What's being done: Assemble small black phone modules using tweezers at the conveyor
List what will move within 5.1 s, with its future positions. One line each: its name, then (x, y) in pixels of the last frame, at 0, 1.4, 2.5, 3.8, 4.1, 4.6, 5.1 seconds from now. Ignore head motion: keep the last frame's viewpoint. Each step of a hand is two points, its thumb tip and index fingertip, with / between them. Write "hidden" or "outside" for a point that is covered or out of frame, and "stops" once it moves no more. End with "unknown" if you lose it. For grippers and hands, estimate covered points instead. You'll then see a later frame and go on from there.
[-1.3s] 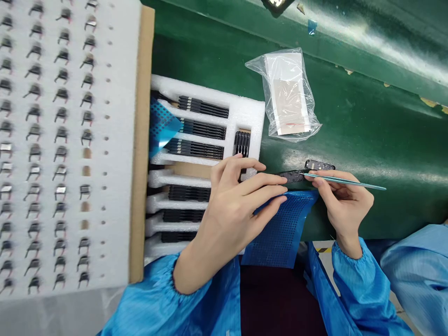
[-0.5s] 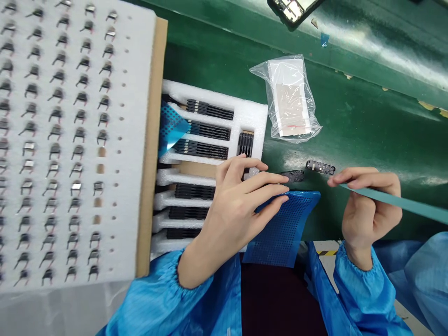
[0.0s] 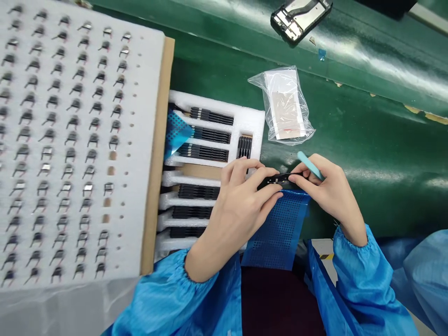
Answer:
light blue tweezers: (311, 166) (329, 189) (345, 199) (334, 185) (370, 187) (305, 170) (353, 156)
small black phone module: (280, 178) (283, 180) (283, 180) (286, 178) (285, 179) (282, 183) (319, 166)
right hand: (290, 177)/(292, 179) (310, 200)/(306, 186) (310, 195)/(314, 189) (309, 184)/(307, 179) (337, 186)/(333, 188) (292, 177)/(293, 184) (331, 161)/(330, 165)

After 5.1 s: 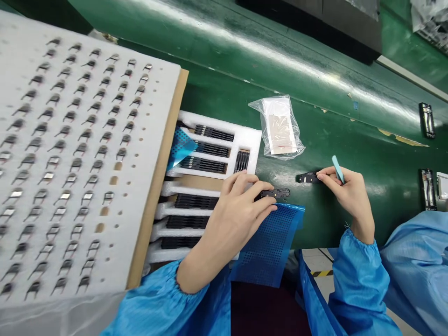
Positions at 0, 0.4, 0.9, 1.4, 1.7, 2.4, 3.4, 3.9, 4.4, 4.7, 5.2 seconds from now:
light blue tweezers: (338, 170) (344, 174) (322, 204) (318, 214) (315, 218) (314, 221) (319, 202) (319, 203) (324, 211) (295, 198) (343, 177)
small black phone module: (278, 193) (279, 193) (277, 193) (277, 193) (277, 193) (277, 193) (278, 193) (278, 193) (277, 196) (277, 196) (314, 177)
right hand: (319, 174)/(319, 178) (338, 178)/(319, 180) (309, 206)/(298, 198) (298, 218)/(299, 208) (293, 220)/(292, 210) (291, 221)/(288, 213) (303, 199)/(302, 197) (302, 200)/(300, 198) (308, 199)/(292, 187) (288, 199)/(286, 199) (327, 178)/(319, 174)

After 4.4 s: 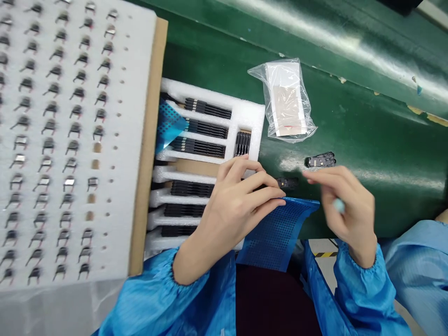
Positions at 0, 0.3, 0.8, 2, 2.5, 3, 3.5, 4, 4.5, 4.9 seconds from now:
light blue tweezers: (339, 204) (303, 187) (362, 164) (323, 199) (323, 209) (320, 209) (323, 212) (322, 211) (322, 213) (340, 210)
small black phone module: (283, 184) (284, 184) (326, 164) (322, 162) stops
left hand: (283, 195)/(284, 199) (282, 198)/(284, 202) (285, 198)/(286, 200) (284, 196)/(283, 197) (284, 195)/(280, 198) (284, 194)/(280, 200) (282, 193)/(278, 201) (282, 194)/(278, 202) (282, 194)/(277, 202) (285, 204)/(281, 208)
right hand: (320, 189)/(302, 176) (295, 187)/(294, 188) (341, 165)/(332, 161) (319, 200)/(309, 198) (306, 210)/(305, 201) (304, 212)/(302, 200) (303, 214)/(303, 203) (304, 214)/(303, 202) (303, 214)/(302, 202) (327, 208)/(328, 203)

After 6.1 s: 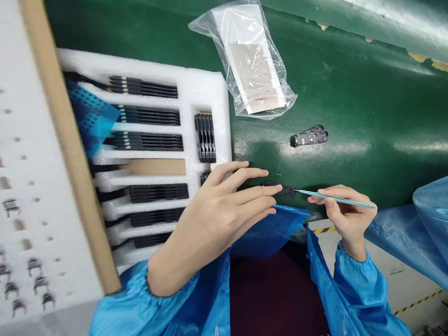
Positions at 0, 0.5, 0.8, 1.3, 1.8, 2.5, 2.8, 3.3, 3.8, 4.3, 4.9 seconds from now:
light blue tweezers: (336, 199) (332, 199) (333, 200) (330, 209) (333, 204) (352, 144) (342, 121) (303, 122) (230, 125) (197, 137) (158, 152)
blue dotted sticker sheet: (270, 231) (269, 230) (269, 231) (269, 232) (268, 235) (263, 243) (259, 243) (261, 242) (271, 241) (273, 241) (275, 238)
small black phone module: (309, 137) (309, 137) (309, 137) (309, 137) (309, 137) (309, 137) (312, 136) (321, 140) (227, 148) (153, 158) (150, 167)
small black phone module: (281, 189) (280, 189) (280, 189) (280, 189) (278, 189) (314, 138) hidden hidden hidden hidden hidden
left hand: (277, 204)/(276, 205) (274, 202)/(278, 203) (275, 202)/(278, 203) (276, 202)/(276, 203) (277, 201)/(279, 202) (276, 200)/(275, 205) (277, 200)/(279, 202) (280, 200)/(279, 199) (287, 214)/(277, 213) (287, 216)/(275, 218) (286, 212)/(275, 214)
right hand: (320, 196)/(318, 191) (316, 197)/(313, 193) (317, 197)/(313, 194) (314, 205)/(311, 197) (318, 192)/(305, 186) (328, 146)/(317, 144) (320, 131)/(313, 129) (319, 147)/(321, 142) (217, 173)/(210, 153) (174, 166)/(132, 157) (151, 189)/(153, 152)

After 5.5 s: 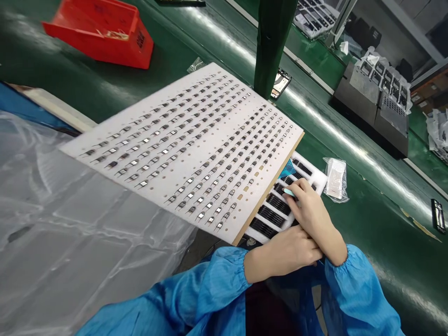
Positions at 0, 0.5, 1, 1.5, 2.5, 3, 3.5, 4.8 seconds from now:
light blue tweezers: (289, 192) (294, 181) (299, 191) (342, 230) hidden hidden hidden (360, 260)
blue dotted sticker sheet: (298, 282) (305, 279) (311, 276) (318, 273) hidden hidden (329, 266) (240, 190)
stack of black phone modules: (279, 189) (287, 183) (298, 187) (343, 221) hidden hidden (342, 221) (342, 221)
open phone frame: (280, 84) (280, 84) (280, 84) (280, 84) (289, 99) (294, 100) (355, 100) (353, 247)
right hand: (289, 194)/(282, 192) (291, 187)/(292, 183) (303, 194)/(303, 195) (343, 227)/(344, 236) (300, 102)/(280, 100) (303, 96)/(294, 97) (345, 131)/(366, 108) (356, 252)/(356, 255)

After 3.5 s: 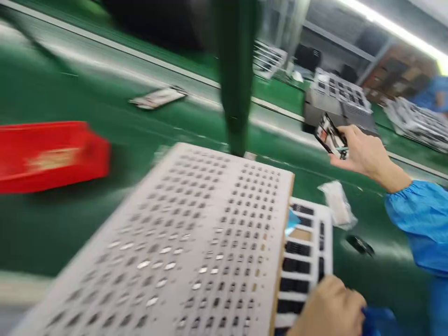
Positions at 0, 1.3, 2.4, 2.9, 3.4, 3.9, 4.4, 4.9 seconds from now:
light blue tweezers: hidden (396, 277) (377, 278) (377, 271) (302, 253) (301, 251) (302, 254) (324, 286)
blue dotted sticker sheet: (379, 322) (255, 273) (261, 270) (209, 239) (210, 282) (207, 287) stops
open phone frame: (333, 137) (383, 267) (387, 266) stops
tiny wired speaker component: hidden hidden hidden hidden (262, 260) (262, 260) (263, 260) (273, 303)
left hand: (353, 301)/(350, 287) (282, 225)/(266, 211) (272, 231)/(266, 219) (234, 200)/(221, 196) (251, 273)/(257, 263) (256, 280)/(261, 265) (252, 278)/(259, 266) (267, 302)/(278, 306)
right hand: (331, 157)/(340, 130) (389, 270)/(390, 271) (371, 280)/(357, 270) (385, 266)/(360, 277) (290, 262)/(292, 251) (284, 256)/(288, 249) (283, 262)/(286, 254) (306, 296)/(305, 288)

